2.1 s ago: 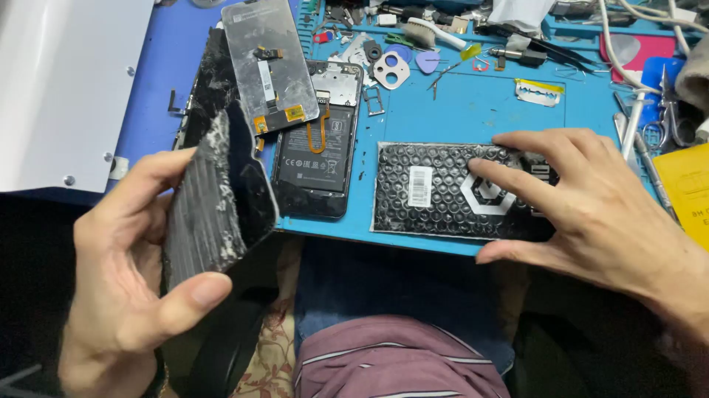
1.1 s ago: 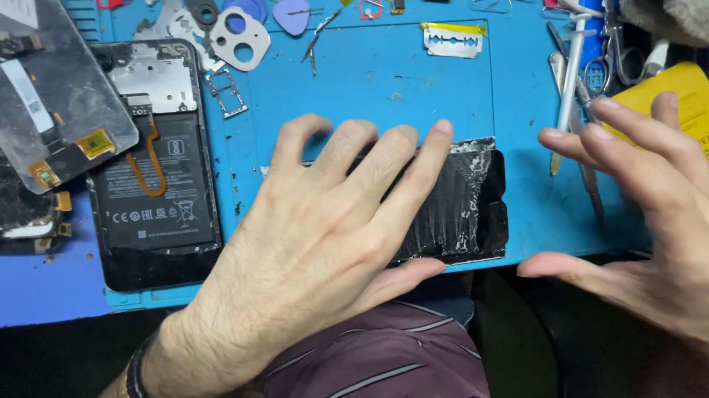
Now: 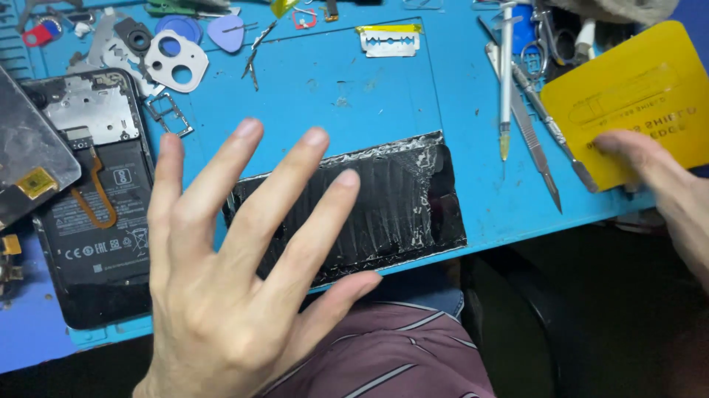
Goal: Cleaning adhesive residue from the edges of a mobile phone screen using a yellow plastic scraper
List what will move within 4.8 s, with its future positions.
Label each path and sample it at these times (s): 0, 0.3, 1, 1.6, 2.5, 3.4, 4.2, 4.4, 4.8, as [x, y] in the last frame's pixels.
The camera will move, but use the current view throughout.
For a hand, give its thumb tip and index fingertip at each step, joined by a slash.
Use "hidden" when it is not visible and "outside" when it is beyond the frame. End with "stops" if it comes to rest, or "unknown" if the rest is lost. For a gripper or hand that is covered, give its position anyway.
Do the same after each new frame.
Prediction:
yellow plastic scraper card: [626, 105] [636, 125] hidden hidden [433, 344] [332, 377] [472, 189] [414, 142] [433, 118]
left hand: [384, 273]/[357, 186] [303, 260]/[369, 203] [479, 308]/[477, 201] outside outside [361, 331]/[343, 351] [373, 250]/[379, 241] [406, 217]/[383, 171] [390, 202]/[387, 164]

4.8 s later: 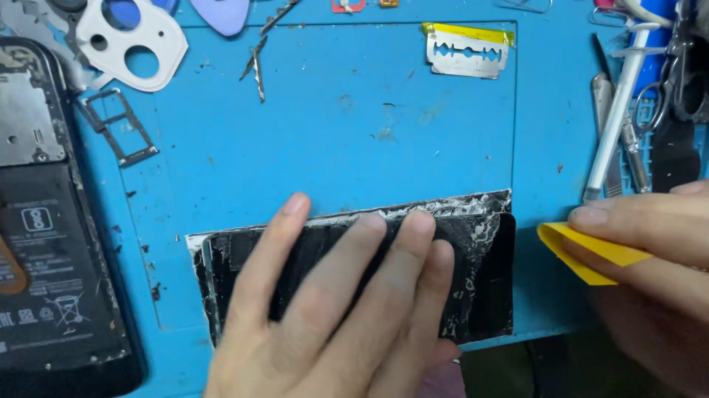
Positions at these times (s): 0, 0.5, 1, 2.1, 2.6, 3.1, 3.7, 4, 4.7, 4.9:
yellow plastic scraper card: [589, 251] [566, 238] [550, 242] hidden hidden [538, 249] [530, 255] [521, 258] [516, 257] [521, 262]
left hand: [444, 295]/[451, 247] [476, 301]/[457, 272] [473, 322]/[472, 292] [489, 309]/[507, 303] unknown
right hand: [588, 283]/[565, 238] [579, 264]/[553, 225] [555, 261]/[544, 233] unknown

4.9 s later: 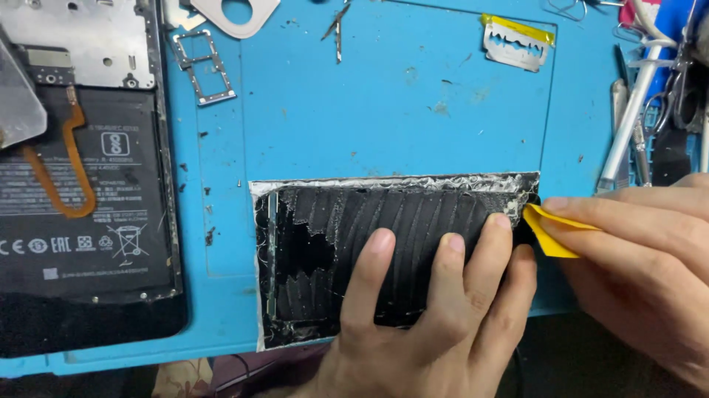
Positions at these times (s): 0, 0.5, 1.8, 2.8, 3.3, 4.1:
left hand: [516, 293]/[519, 255] [521, 292]/[521, 260] [518, 286]/[520, 256] [517, 284]/[523, 248] [526, 282]/[520, 263] [522, 289]/[526, 263]
right hand: [553, 249]/[556, 221] [557, 242]/[565, 221] [556, 229]/[568, 210] [552, 229]/[567, 214] [559, 240]/[568, 221] [551, 240]/[563, 220]

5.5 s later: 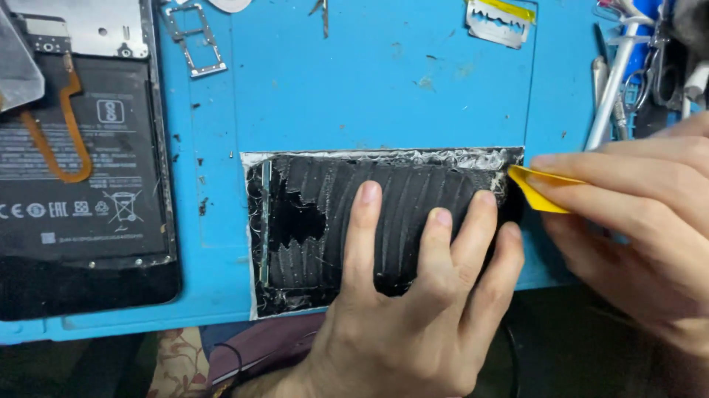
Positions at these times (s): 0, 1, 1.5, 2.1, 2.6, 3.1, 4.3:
yellow plastic scraper card: [541, 188] [522, 195] [527, 198] [544, 198] [542, 201] [539, 203] [524, 205]
left hand: [500, 249]/[508, 228] [482, 276]/[500, 230] [490, 274]/[503, 229] [500, 263]/[507, 233] [501, 268]/[507, 233] [493, 272]/[505, 233] [503, 280]/[511, 233]
right hand: [539, 212]/[545, 183] [540, 215]/[555, 197] [540, 218]/[549, 196] [536, 214]/[544, 197] [539, 221]/[542, 197] [539, 228]/[542, 196] [517, 216]/[520, 196]

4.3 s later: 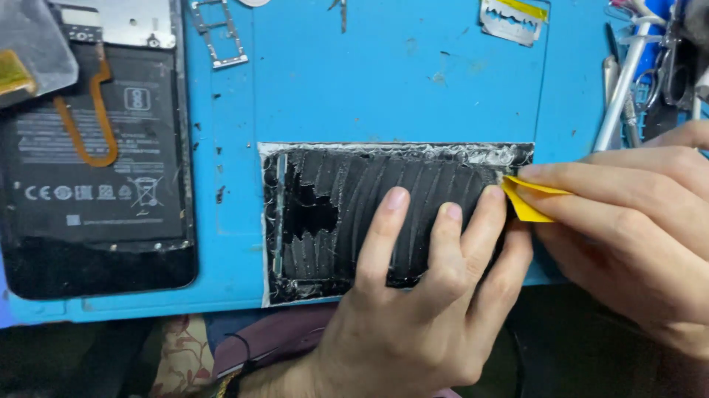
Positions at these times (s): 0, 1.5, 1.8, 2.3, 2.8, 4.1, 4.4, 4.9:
left hand: [511, 269]/[519, 225] [515, 268]/[516, 234] [521, 266]/[518, 234] [520, 271]/[525, 231] [521, 270]/[524, 232] [517, 281]/[527, 236] [515, 280]/[528, 237] [512, 285]/[527, 238]
right hand: [525, 210]/[528, 190] [537, 220]/[547, 200] [535, 224]/[538, 205] [536, 222]/[542, 203] [536, 227]/[547, 204] [534, 225]/[550, 209] [527, 215]/[534, 204] [524, 220]/[538, 211]

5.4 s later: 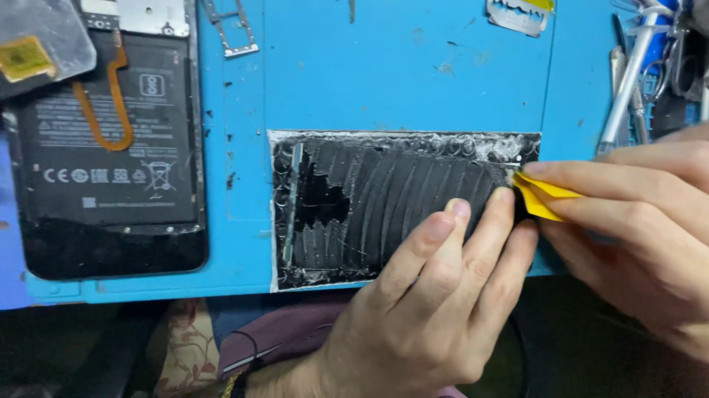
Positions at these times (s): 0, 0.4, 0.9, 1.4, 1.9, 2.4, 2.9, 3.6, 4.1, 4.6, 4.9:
yellow plastic scraper card: [543, 196] [555, 198] [549, 197] [549, 199] [544, 200] [544, 198] [551, 195] [535, 194] [531, 191] [535, 192] [528, 191]
left hand: [518, 276]/[533, 226] [512, 273]/[530, 226] [506, 273]/[528, 223] [514, 278]/[526, 227] [509, 281]/[529, 229] [514, 280]/[531, 226] [514, 280]/[532, 227] [509, 279]/[525, 224] [510, 277]/[522, 222] [511, 273]/[522, 224] [508, 273]/[520, 217]
right hand: [531, 216]/[548, 198] [554, 216]/[562, 199] [548, 217]/[559, 200] [549, 216]/[554, 200] [540, 217]/[548, 200] [541, 211]/[547, 197] [546, 216]/[551, 200] [529, 211]/[533, 195] [525, 213]/[534, 194] [532, 218]/[542, 193] [528, 209]/[539, 195]

